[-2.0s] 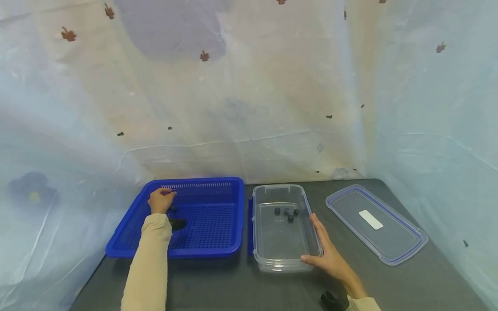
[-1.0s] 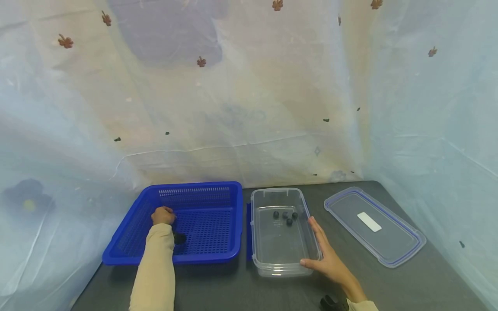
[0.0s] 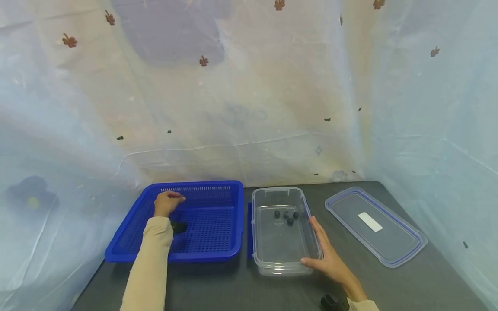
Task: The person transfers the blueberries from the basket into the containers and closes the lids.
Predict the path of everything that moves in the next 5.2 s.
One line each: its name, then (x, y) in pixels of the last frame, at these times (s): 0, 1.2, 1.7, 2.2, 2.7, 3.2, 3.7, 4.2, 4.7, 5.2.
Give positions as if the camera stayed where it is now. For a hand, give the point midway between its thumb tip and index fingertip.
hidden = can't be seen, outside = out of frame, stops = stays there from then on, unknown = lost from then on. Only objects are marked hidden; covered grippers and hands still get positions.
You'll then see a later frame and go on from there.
blueberry: (183, 198) (222, 172) (258, 177) (276, 185) (286, 198) (287, 211) (286, 220) stops
left hand: (177, 198) (220, 172) (256, 178) (275, 188) (283, 199) (284, 212) (283, 219) (283, 217) (287, 207) (287, 193)

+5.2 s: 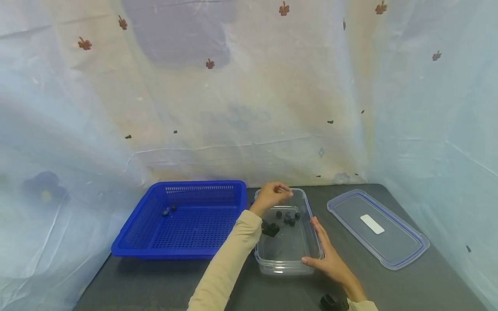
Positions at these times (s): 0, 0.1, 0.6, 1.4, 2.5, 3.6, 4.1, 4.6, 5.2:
blueberry: (166, 213) (166, 213) (166, 213) (166, 213) hidden hidden hidden hidden (186, 200)
left hand: (288, 193) (286, 191) (266, 182) (202, 182) (165, 201) (166, 215) unknown

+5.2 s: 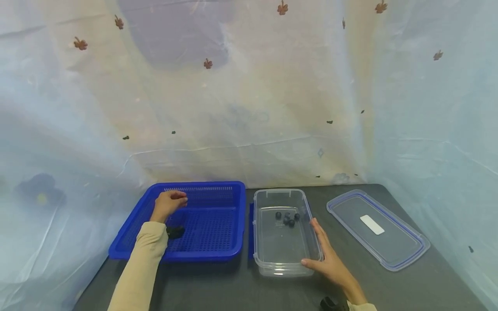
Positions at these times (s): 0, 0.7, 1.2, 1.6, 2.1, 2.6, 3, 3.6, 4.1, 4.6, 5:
blueberry: (184, 201) (199, 190) (227, 188) (250, 184) (278, 191) (285, 196) (286, 201) (283, 214) (283, 218) stops
left hand: (181, 198) (198, 190) (224, 188) (247, 185) (277, 192) (283, 197) (283, 202) (282, 214) (282, 217) (283, 209) (285, 199)

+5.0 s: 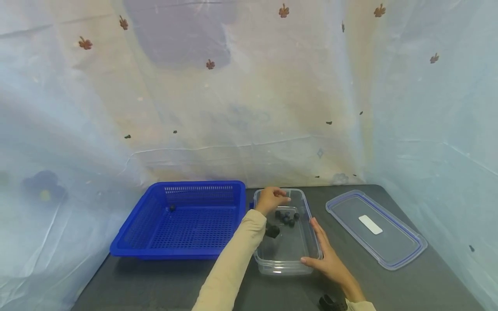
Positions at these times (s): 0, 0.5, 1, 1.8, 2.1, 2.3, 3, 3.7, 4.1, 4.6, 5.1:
blueberry: (172, 208) (172, 208) (172, 208) hidden hidden hidden (174, 205) (179, 211) (182, 205) (185, 193) (185, 190)
left hand: (285, 198) (274, 184) (243, 178) (188, 181) (178, 187) (170, 193) (171, 205) (175, 214) (176, 205) (179, 194) (180, 190)

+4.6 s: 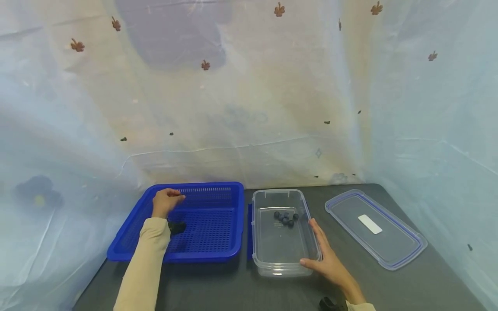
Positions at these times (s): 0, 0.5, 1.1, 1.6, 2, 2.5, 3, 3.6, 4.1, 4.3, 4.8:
blueberry: (182, 195) (182, 192) (207, 185) (245, 187) (268, 190) (283, 191) (290, 197) (294, 214) (293, 217) (292, 217) hidden
left hand: (177, 196) (177, 192) (203, 186) (243, 189) (266, 192) (282, 193) (288, 200) (291, 214) (290, 217) (290, 215) (295, 205)

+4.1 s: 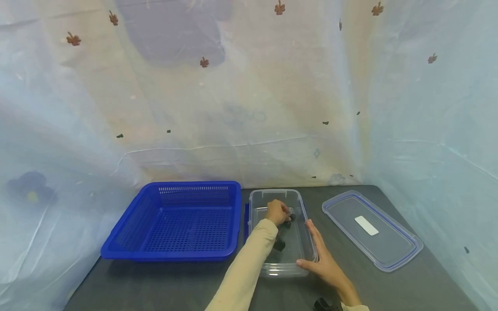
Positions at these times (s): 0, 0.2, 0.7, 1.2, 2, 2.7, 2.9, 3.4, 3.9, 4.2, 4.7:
clear lid with blue rim and white label: (372, 230) (372, 230) (372, 230) (372, 230) (372, 230) (371, 231) (373, 233) (371, 229) (369, 219) (366, 211) (354, 199)
left hand: (287, 217) (287, 216) (292, 205) (309, 189) (343, 223) (354, 244) (354, 245) (356, 245) (347, 233) (340, 223) (320, 207)
right hand: (300, 243) (300, 242) (304, 236) (330, 216) (388, 211) (408, 231) (408, 237) (406, 238) (401, 227) (399, 219) (384, 207)

